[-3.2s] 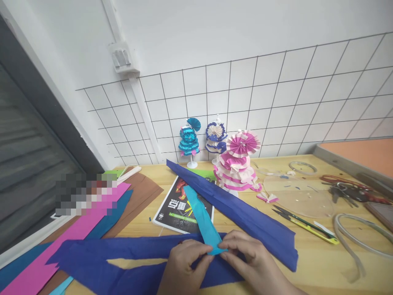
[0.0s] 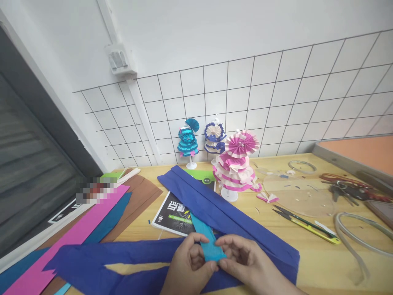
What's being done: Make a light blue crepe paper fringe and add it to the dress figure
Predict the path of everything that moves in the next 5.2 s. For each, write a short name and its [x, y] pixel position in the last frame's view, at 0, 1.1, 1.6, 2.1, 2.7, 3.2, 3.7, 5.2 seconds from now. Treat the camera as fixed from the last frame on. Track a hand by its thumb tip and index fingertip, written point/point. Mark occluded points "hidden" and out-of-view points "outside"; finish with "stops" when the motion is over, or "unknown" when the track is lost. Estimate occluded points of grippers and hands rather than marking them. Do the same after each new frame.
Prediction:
light blue crepe paper strip: [206, 234] [206, 230] [205, 246] [181, 254] [202, 243] [207, 227] [207, 226] [207, 224]
left hand: [219, 265]/[208, 245] [212, 267]/[212, 248] [210, 255]/[202, 226] [180, 224]/[179, 221] [176, 221]/[169, 211] [223, 273]/[220, 246] [214, 262]/[219, 256] [211, 257]/[217, 255]

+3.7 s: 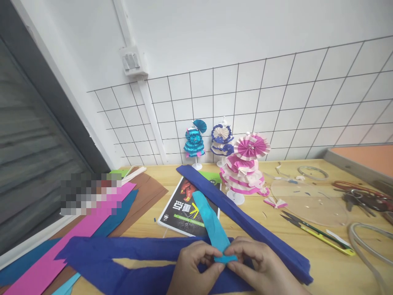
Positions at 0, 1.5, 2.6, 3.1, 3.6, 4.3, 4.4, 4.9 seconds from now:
right hand: [227, 262]/[222, 261] [230, 257]/[220, 253] [230, 258]/[221, 254] [230, 261]/[222, 257] [229, 261]/[225, 265] [227, 258]/[224, 260] [227, 257]/[224, 259] [227, 259]/[228, 258]

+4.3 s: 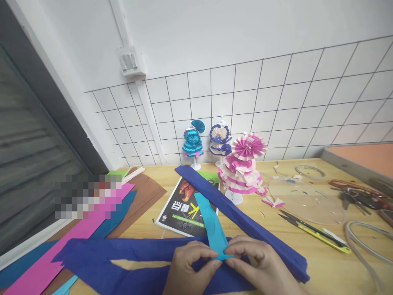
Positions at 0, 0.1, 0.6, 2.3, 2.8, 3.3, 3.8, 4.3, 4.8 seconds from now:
right hand: [224, 258]/[221, 260] [225, 257]/[221, 259] [225, 259]/[226, 258] [227, 270]/[223, 248] [227, 268]/[215, 247] [224, 259]/[217, 248] [224, 258]/[216, 254] [223, 262]/[214, 259] [224, 258]/[221, 262]

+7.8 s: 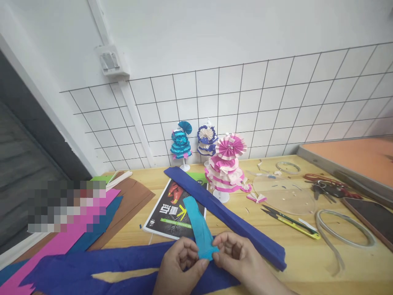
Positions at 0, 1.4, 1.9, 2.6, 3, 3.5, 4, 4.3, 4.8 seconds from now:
left hand: [208, 260]/[200, 255] [203, 261]/[208, 255] [203, 263]/[209, 260] [202, 263]/[207, 261] [200, 259]/[205, 259] [203, 261]/[206, 259] [202, 260]/[206, 259] [207, 258]/[206, 255] [209, 258]/[202, 253]
right hand: [210, 257]/[213, 249] [210, 256]/[203, 254] [210, 258]/[205, 259] [210, 258]/[211, 261] [211, 257]/[212, 263] [209, 258]/[210, 260] [210, 259]/[208, 256] [211, 259]/[208, 256] [209, 259]/[213, 250]

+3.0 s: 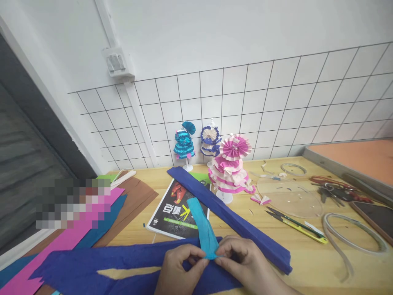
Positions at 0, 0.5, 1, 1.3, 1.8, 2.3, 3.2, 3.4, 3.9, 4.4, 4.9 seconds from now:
left hand: [204, 259]/[208, 259] [206, 261]/[209, 259] [205, 260]/[209, 259] [211, 258]/[210, 255] [212, 259]/[206, 253] [213, 260]/[202, 231] [205, 262]/[210, 254] [205, 261]/[210, 255] [206, 260]/[208, 259] [205, 263]/[210, 265] [205, 258]/[210, 259]
right hand: [214, 257]/[215, 263] [212, 258]/[213, 260] [213, 259]/[211, 256] [215, 259]/[211, 256] [213, 259]/[216, 250] [210, 258]/[211, 248] [214, 257]/[206, 252] [213, 255]/[204, 251] [216, 255]/[208, 259] [216, 263]/[208, 262] [215, 258]/[211, 257]

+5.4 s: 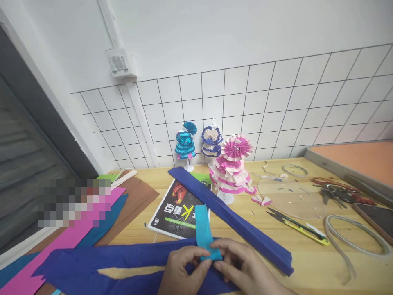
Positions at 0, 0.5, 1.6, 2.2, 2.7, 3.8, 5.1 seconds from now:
left hand: [206, 260]/[213, 258] [208, 258]/[210, 256] [215, 263]/[203, 232] [212, 260]/[202, 233] [207, 259]/[204, 236] [208, 261]/[212, 262] [213, 262]/[208, 251]
right hand: [214, 262]/[208, 253] [214, 257]/[212, 254] [214, 255]/[214, 250] [213, 260]/[214, 248] [215, 256]/[210, 249] [215, 258]/[210, 262] [214, 254]/[215, 257]

